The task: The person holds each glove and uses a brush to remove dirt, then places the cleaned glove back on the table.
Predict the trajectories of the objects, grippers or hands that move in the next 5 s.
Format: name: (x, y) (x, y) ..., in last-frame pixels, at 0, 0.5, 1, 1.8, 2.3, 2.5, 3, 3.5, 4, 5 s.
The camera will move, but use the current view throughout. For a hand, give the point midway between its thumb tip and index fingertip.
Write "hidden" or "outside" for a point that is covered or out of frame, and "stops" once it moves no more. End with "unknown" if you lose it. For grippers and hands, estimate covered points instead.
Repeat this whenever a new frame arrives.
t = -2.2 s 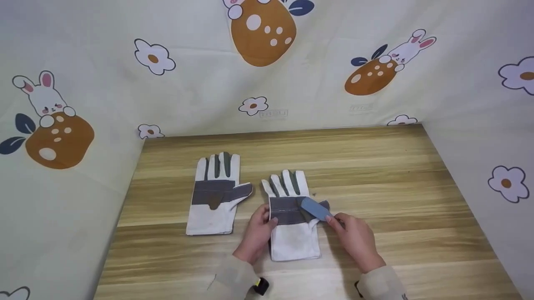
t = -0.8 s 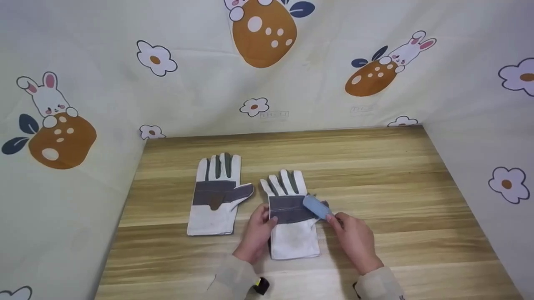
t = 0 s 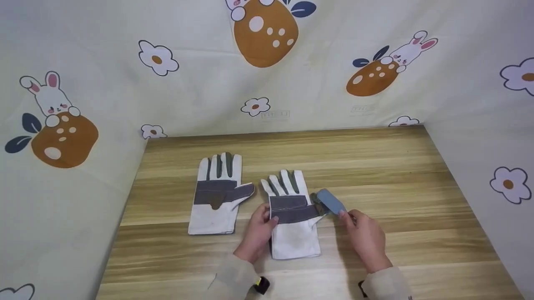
blue scrub brush: (335, 206) (320, 213) (330, 208) (342, 203) (341, 205) (332, 210) (319, 215) (319, 215) (318, 211) (312, 209)
brown mud clump: (319, 204) (321, 201) (322, 200) (329, 196) stops
right hand: (340, 217) (326, 222) (337, 218) (349, 216) (347, 218) (339, 221) (325, 225) (325, 227) (323, 229) (320, 230)

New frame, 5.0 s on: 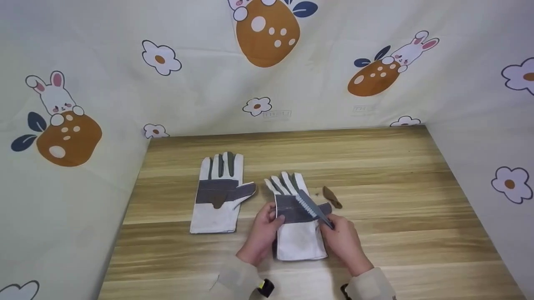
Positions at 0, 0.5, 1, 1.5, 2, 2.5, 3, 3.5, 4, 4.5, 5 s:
white and gray work glove: (296, 217) (297, 217) (297, 217) (300, 219) (303, 221) (305, 222) (307, 221) (303, 217) (300, 213) (300, 212) (305, 216)
blue scrub brush: (314, 208) (316, 208) (313, 206) (306, 202) (295, 198) (295, 196) (296, 196) (299, 192) (302, 185) (313, 181) (323, 180)
left hand: (281, 213) (280, 211) (282, 211) (288, 214) (291, 212) (297, 218) (301, 218) (290, 214) (287, 208) (289, 207) (282, 206)
right hand: (322, 229) (321, 226) (317, 224) (307, 219) (299, 217) (296, 219) (305, 219) (309, 217) (311, 214) (313, 212) (323, 211)

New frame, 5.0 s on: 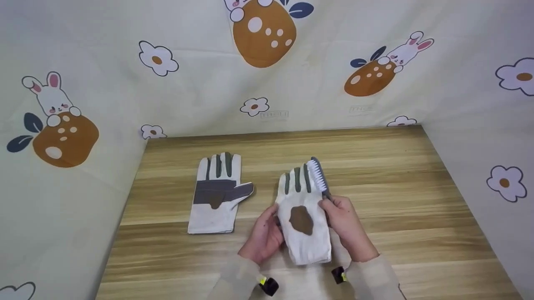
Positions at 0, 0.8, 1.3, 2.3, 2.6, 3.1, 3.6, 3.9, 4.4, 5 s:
blue scrub brush: (320, 179) (323, 187) (322, 193) (319, 199) (311, 207) (315, 209) (306, 211) (299, 218) (301, 220) (307, 219)
right hand: (320, 210) (323, 215) (324, 219) (326, 221) (321, 224) (323, 224) (317, 226) (312, 231) (313, 233) (321, 231)

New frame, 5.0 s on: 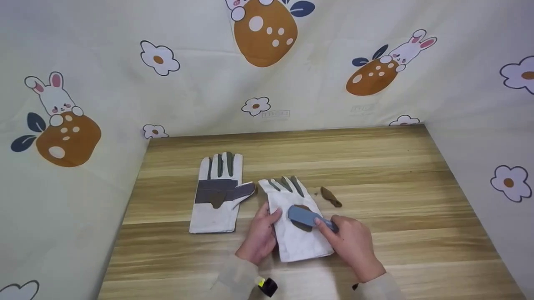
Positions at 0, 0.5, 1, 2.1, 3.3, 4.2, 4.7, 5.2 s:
blue scrub brush: (309, 218) (312, 217) (304, 219) (314, 218) (310, 219) (304, 211) (300, 203) (304, 208)
left hand: (277, 204) (277, 203) (275, 203) (275, 203) (275, 204) (274, 198) stops
right hand: (322, 230) (324, 226) (315, 228) (327, 227) (321, 228) (316, 218) (312, 210) (316, 213)

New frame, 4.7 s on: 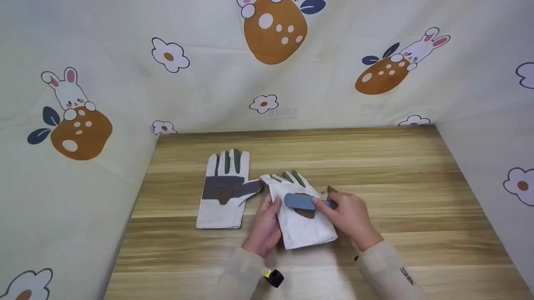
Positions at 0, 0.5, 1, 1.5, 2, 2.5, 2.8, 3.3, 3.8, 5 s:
blue scrub brush: (306, 202) (310, 207) (311, 205) (308, 205) (316, 205) (309, 205) (300, 211) (308, 209) (313, 208) (309, 214)

